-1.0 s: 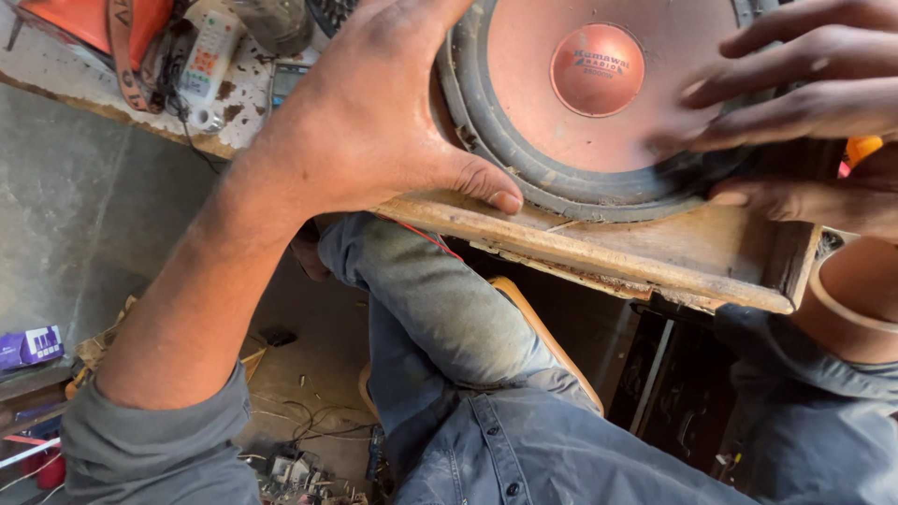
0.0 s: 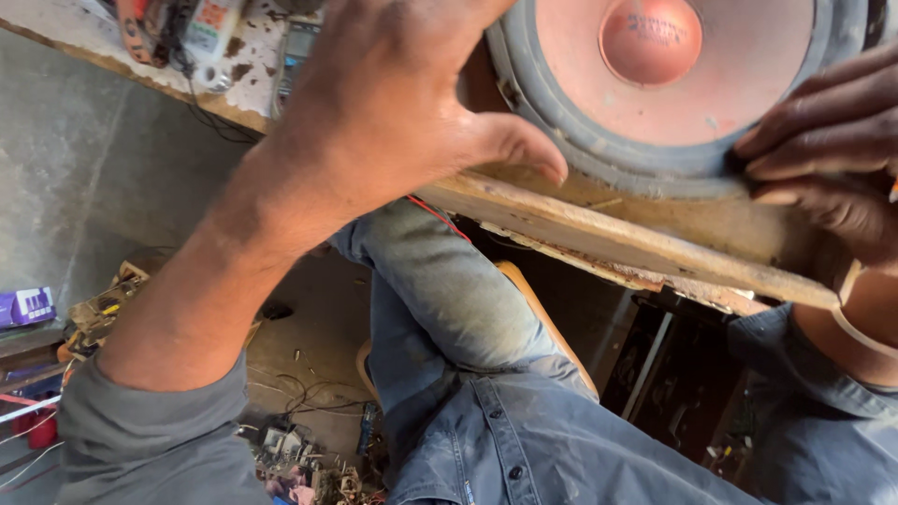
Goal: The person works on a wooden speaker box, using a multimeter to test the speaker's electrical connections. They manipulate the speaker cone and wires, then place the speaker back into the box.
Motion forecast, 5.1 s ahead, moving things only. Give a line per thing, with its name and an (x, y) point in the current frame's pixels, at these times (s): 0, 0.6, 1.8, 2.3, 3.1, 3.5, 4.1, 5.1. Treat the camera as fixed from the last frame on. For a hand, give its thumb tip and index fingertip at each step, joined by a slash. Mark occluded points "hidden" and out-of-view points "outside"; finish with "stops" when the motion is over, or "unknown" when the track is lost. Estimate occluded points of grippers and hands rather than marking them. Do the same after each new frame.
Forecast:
orange-cone speaker driver: (657, 36) (657, 33) (639, 48) (624, 18) stops
wooden speaker box: (645, 161) (645, 161) hidden hidden (628, 85) (614, 92) (656, 61) (628, 59)
left hand: (533, 169)/outside (522, 112)/(537, 21) unknown
right hand: (749, 193)/(748, 158) (878, 128)/(893, 84) (725, 186)/(725, 162) (816, 166)/(798, 167) outside/(817, 183) outside/(814, 159) outside/(817, 186) outside/(831, 194)

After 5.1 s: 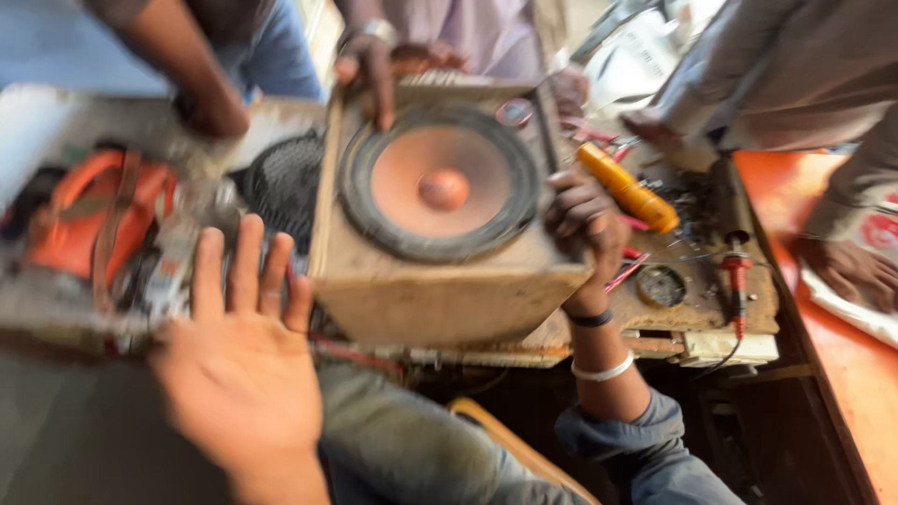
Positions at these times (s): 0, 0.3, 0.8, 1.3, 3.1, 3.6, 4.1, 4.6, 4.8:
orange-cone speaker driver: (441, 182) (441, 182) (441, 182) (441, 182) (441, 182) (441, 182) (457, 193) (475, 205) (483, 193)
wooden speaker box: (446, 210) (420, 254) (429, 258) (418, 232) (424, 231) (432, 256) (445, 256) (459, 256) (462, 253)
left hand: (191, 325)/(221, 226) (379, 358)/(323, 294) (465, 299)/(405, 262) (455, 291)/(402, 255) (432, 288)/(398, 260) (435, 286)/(403, 259) unknown
right hand: (604, 216)/(568, 228) (554, 217)/(539, 235) (563, 232)/(551, 244) (600, 223)/(568, 224) (716, 190)/(683, 185) (705, 314)/(698, 304) (549, 295)/(565, 264) (527, 280)/(538, 260) (530, 286)/(547, 265)

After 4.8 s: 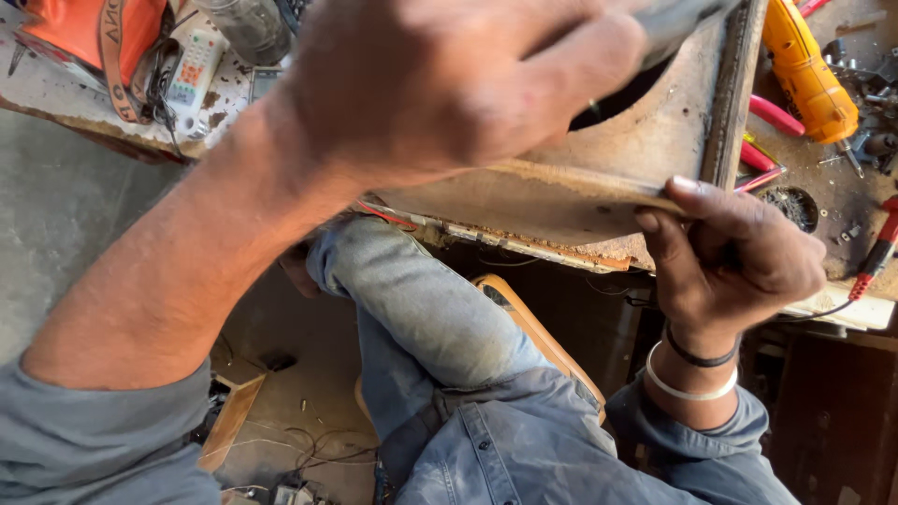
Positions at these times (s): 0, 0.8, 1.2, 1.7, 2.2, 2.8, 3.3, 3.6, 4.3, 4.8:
orange-cone speaker driver: (659, 21) (654, 22) (550, 23) (514, 12) stops
wooden speaker box: (575, 126) (564, 125) (534, 120) (489, 88) stops
grey speaker cable: hidden hidden hidden hidden (614, 317) (610, 325) (621, 330) (621, 334) (594, 325) (589, 310)
left hand: (553, 39)/(588, 36) (515, 81)/(528, 80) (496, 50)/(482, 27) (300, 265)/(306, 268) (474, 367)/(462, 321) (464, 353)/(445, 337) (480, 359)/(465, 344) (480, 356)/(467, 344) (422, 321)/(419, 317) (430, 323)/(425, 317)
right hand: (648, 201)/(689, 179) (650, 223)/(694, 200) (653, 220)/(698, 201) (609, 269)/(630, 244) (463, 331)/(478, 308) (461, 348)/(466, 312) (457, 361)/(466, 309) (454, 366)/(468, 309) (451, 336)/(450, 318) (471, 358)/(477, 291)

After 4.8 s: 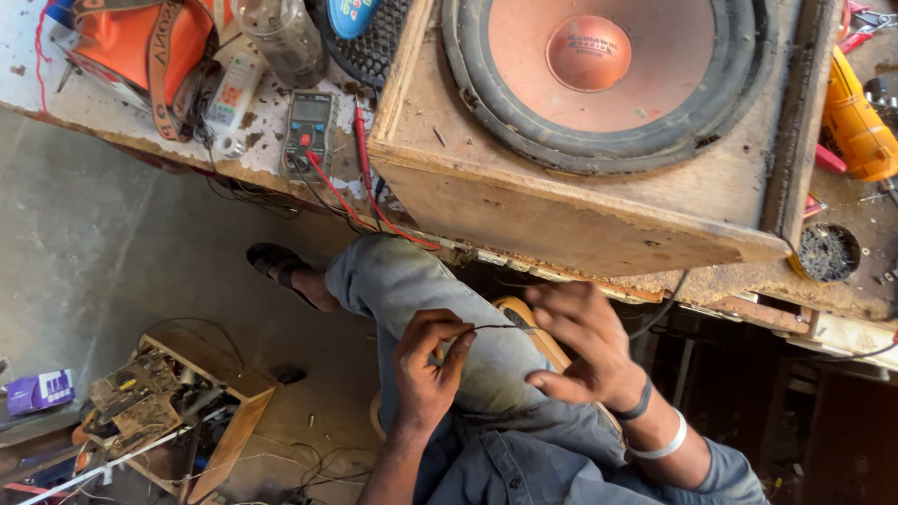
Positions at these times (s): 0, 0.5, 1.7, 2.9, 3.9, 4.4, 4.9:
wooden speaker box: (589, 119) (589, 119) (589, 119) (664, 24) (642, 70) (644, 89) (677, 38)
grey speaker cable: (638, 331) (628, 338) (661, 373) (655, 296) (669, 289) (665, 300) (705, 279)
left hand: (471, 335)/(467, 328) (484, 346)/(478, 335) (504, 272)/(477, 222) (546, 165)/(514, 120) (610, 204)/(519, 107) (800, 181)/(657, 162) (700, 31)/outside
right hand: (517, 372)/(530, 306) (490, 375)/(498, 304) (744, 280)/(723, 254) outside/(835, 228) (894, 225)/(828, 222) (885, 243)/(827, 236) outside/(828, 229)

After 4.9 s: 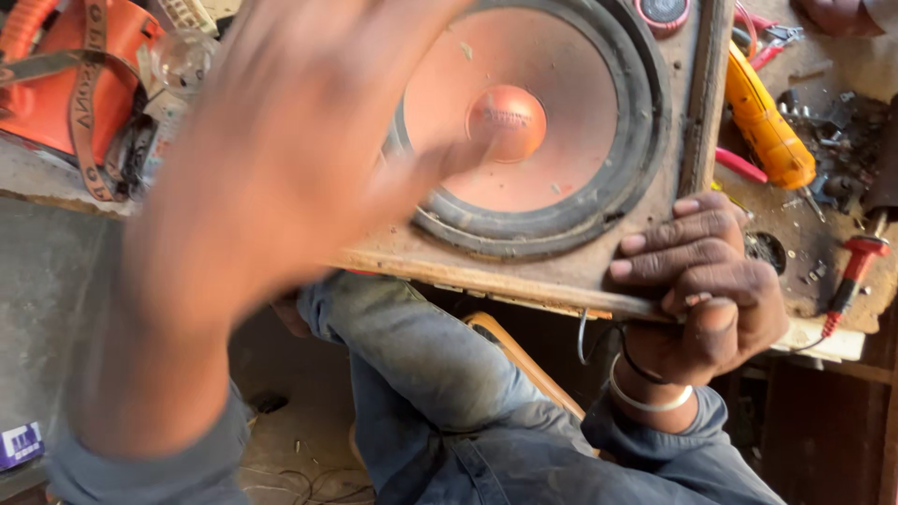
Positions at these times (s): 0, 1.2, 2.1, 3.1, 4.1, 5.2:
wooden speaker box: (512, 133) (494, 136) (489, 121) (491, 125) (493, 135) (499, 134)
grey speaker cable: (581, 348) (553, 349) (560, 338) (557, 336) (557, 342) (559, 351)
left hand: (494, 161)/(418, 69) (380, 255)/(377, 256) (380, 235)/(380, 241) (382, 238)/(378, 245) (386, 239)/(382, 246) (389, 240)/(385, 250)
right hand: (737, 302)/(687, 290) (744, 319)/(689, 301) (724, 307)/(689, 289) (727, 307)/(689, 290) (736, 312)/(697, 290) (736, 309)/(697, 290)

